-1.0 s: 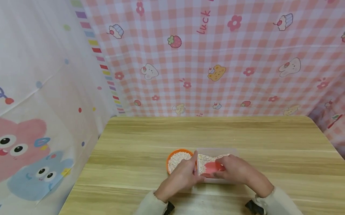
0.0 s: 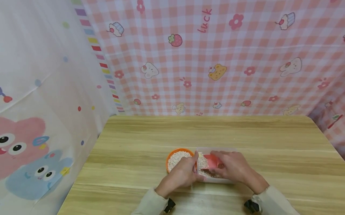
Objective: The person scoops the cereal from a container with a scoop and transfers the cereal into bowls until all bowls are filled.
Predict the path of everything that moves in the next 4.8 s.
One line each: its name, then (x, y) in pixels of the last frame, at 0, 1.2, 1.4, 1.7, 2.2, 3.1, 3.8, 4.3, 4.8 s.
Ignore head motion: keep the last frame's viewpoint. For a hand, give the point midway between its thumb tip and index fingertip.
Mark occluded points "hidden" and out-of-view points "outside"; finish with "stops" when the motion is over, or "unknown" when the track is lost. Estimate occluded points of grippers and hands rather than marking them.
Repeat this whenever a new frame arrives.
pink plastic scoop: (210, 161) (211, 161) (212, 160) (213, 160) (214, 159) (215, 154) (213, 149) (204, 148) (200, 149)
left hand: (199, 161) (199, 160) (199, 160) (199, 160) (198, 159) (175, 155) (178, 160) stops
right hand: (208, 159) (209, 161) (210, 160) (212, 159) (214, 158) (215, 152) (212, 148) (204, 148) (198, 147)

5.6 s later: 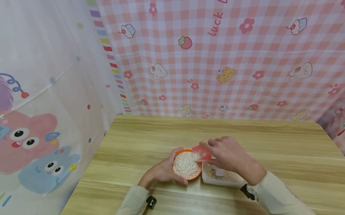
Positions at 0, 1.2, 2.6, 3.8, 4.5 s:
pink plastic scoop: (203, 153) (206, 149) (232, 162) (218, 163) (218, 169)
left hand: (184, 161) (183, 159) (206, 160) stops
right hand: (199, 153) (207, 148) (233, 162) (214, 162) (215, 166)

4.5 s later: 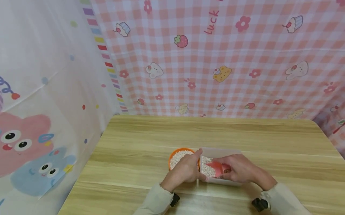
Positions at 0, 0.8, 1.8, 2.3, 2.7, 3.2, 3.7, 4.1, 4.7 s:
pink plastic scoop: (215, 168) (217, 164) (219, 161) (219, 160) (219, 160) (219, 159) (217, 155) (208, 151) (197, 154)
left hand: (203, 161) (203, 160) (178, 151) (176, 160) (178, 159) stops
right hand: (212, 165) (215, 163) (219, 159) (218, 158) (219, 158) (217, 157) (215, 153) (207, 150) (194, 151)

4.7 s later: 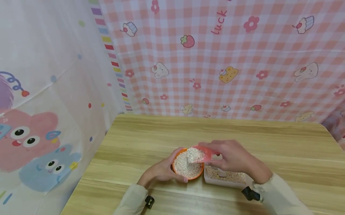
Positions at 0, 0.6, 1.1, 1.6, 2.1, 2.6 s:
pink plastic scoop: (202, 155) (201, 158) (199, 159) (197, 154) (210, 152) (222, 161)
right hand: (199, 152) (195, 155) (193, 157) (196, 152) (210, 151) (223, 159)

